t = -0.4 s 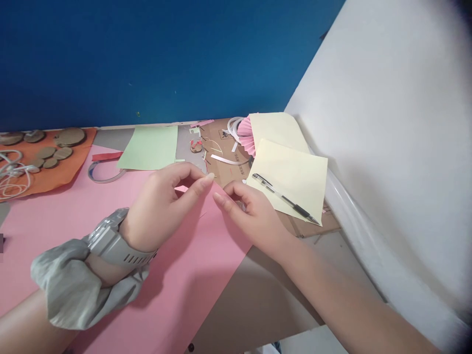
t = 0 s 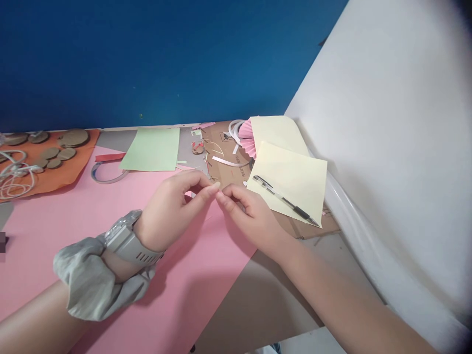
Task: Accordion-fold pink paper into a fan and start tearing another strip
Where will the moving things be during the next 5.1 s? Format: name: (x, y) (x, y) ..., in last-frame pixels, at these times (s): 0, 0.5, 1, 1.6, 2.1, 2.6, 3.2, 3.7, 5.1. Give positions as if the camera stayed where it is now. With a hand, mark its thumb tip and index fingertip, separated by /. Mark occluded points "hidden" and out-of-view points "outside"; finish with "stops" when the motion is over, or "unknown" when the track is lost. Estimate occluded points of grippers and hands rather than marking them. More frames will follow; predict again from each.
pink paper sheet with a folded edge: (176, 280) (181, 275) (178, 273) (178, 276) (174, 278) (178, 275) (185, 270) (186, 269) (192, 253)
left hand: (219, 187)/(211, 199) (218, 194)/(215, 196) (205, 175)/(197, 193) (213, 191)/(194, 204) (203, 199)/(182, 206) (199, 212)/(180, 213) (196, 222)/(173, 226) (194, 219)/(174, 224) (190, 212)/(171, 210)
right hand: (221, 195)/(227, 211) (222, 193)/(232, 208) (215, 200)/(226, 215) (217, 199)/(227, 213) (218, 196)/(228, 210) (221, 192)/(236, 208) (228, 186)/(241, 201) (226, 188)/(240, 201) (242, 173)/(254, 187)

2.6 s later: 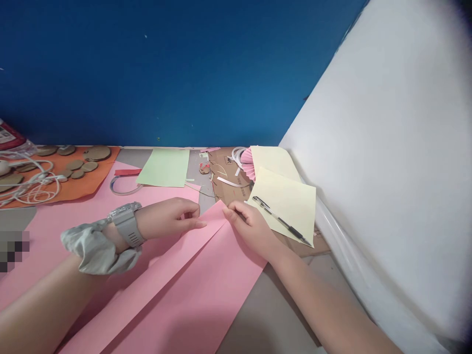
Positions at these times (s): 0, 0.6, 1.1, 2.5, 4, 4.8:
pink paper sheet with a folded edge: (184, 283) (191, 279) (191, 279) (197, 264) (203, 247) (203, 233)
left hand: (206, 224)/(188, 224) (203, 233)/(182, 236) (200, 231)/(181, 235) (198, 224)/(180, 222) (190, 214)/(172, 213) (172, 207)/(165, 210)
right hand: (226, 208)/(239, 223) (232, 203)/(243, 217) (230, 205)/(242, 218) (245, 192)/(255, 205) (253, 187)/(260, 200) (258, 184)/(261, 197)

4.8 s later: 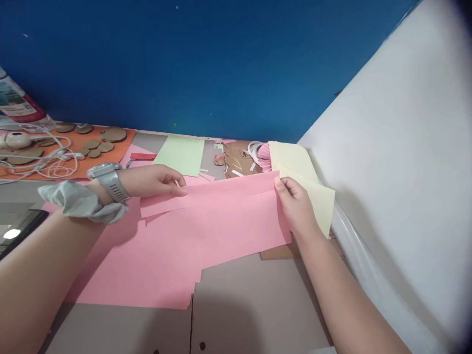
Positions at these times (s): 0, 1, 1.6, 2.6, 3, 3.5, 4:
pink paper sheet with a folded edge: (215, 224) (224, 213) (232, 190) (193, 272) (197, 281) (208, 263) (212, 232)
left hand: (187, 195)/(178, 197) (172, 187)/(163, 187) (184, 158)/(175, 170) (231, 200)/(226, 203) (233, 216)/(218, 224) (219, 209)/(204, 213) (192, 189)/(174, 192)
right hand: (277, 180)/(278, 194) (284, 179)/(285, 193) (302, 173)/(295, 185) (240, 204)/(248, 217) (234, 210)/(241, 223) (265, 188)/(272, 203) (282, 180)/(283, 195)

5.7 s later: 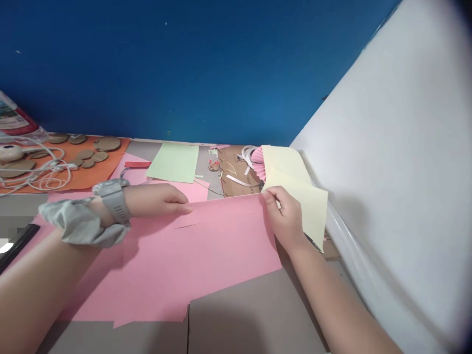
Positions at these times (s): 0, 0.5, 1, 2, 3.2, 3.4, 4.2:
pink paper sheet with a folded edge: (203, 251) (202, 226) (170, 253) (174, 261) (168, 263) (177, 263) (170, 261)
left hand: (193, 211)/(170, 208) (152, 180)/(136, 189) (261, 265)/(250, 214) (166, 263)/(170, 218) (120, 260)/(93, 215) (172, 269)/(174, 229) (162, 255)/(155, 213)
right hand: (265, 192)/(265, 201) (272, 186)/(274, 199) (234, 214)/(235, 221) (233, 212)/(239, 222) stops

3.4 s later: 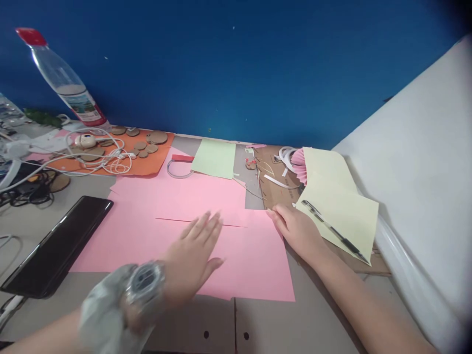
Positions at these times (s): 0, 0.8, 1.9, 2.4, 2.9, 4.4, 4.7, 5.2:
pink paper sheet with a folded edge: (219, 251) (213, 249) (227, 262) (226, 245) (197, 191) hidden (186, 211) (186, 208)
left hand: (218, 256)/(217, 220) (206, 242)/(200, 203) unknown
right hand: (271, 212)/(278, 222) (272, 213)/(279, 223) (290, 206)/(286, 216) (293, 213)/(285, 217) (277, 234)/(268, 234) unknown

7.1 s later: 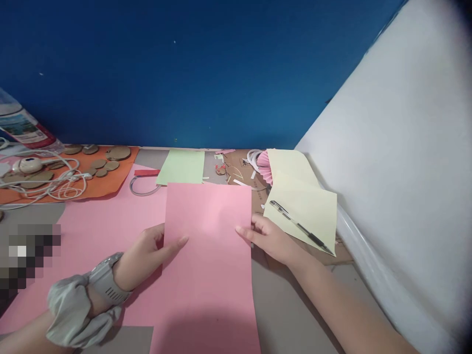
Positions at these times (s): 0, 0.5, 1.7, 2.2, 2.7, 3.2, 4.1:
pink paper sheet with a folded edge: (208, 270) (210, 267) (207, 271) (203, 269) (204, 265) (202, 248) (222, 275)
left hand: (186, 240)/(179, 248) (178, 223)/(166, 240) (182, 235)/(166, 249) (180, 230)/(168, 245) (173, 225)/(167, 237) (169, 218)/(164, 231) (195, 200)/(190, 197)
right hand: (239, 227)/(239, 233) (243, 218)/(250, 226) (262, 204)/(266, 224) (252, 213)/(260, 232) (249, 218)/(261, 236) (237, 231)/(252, 246) (242, 231)/(227, 235)

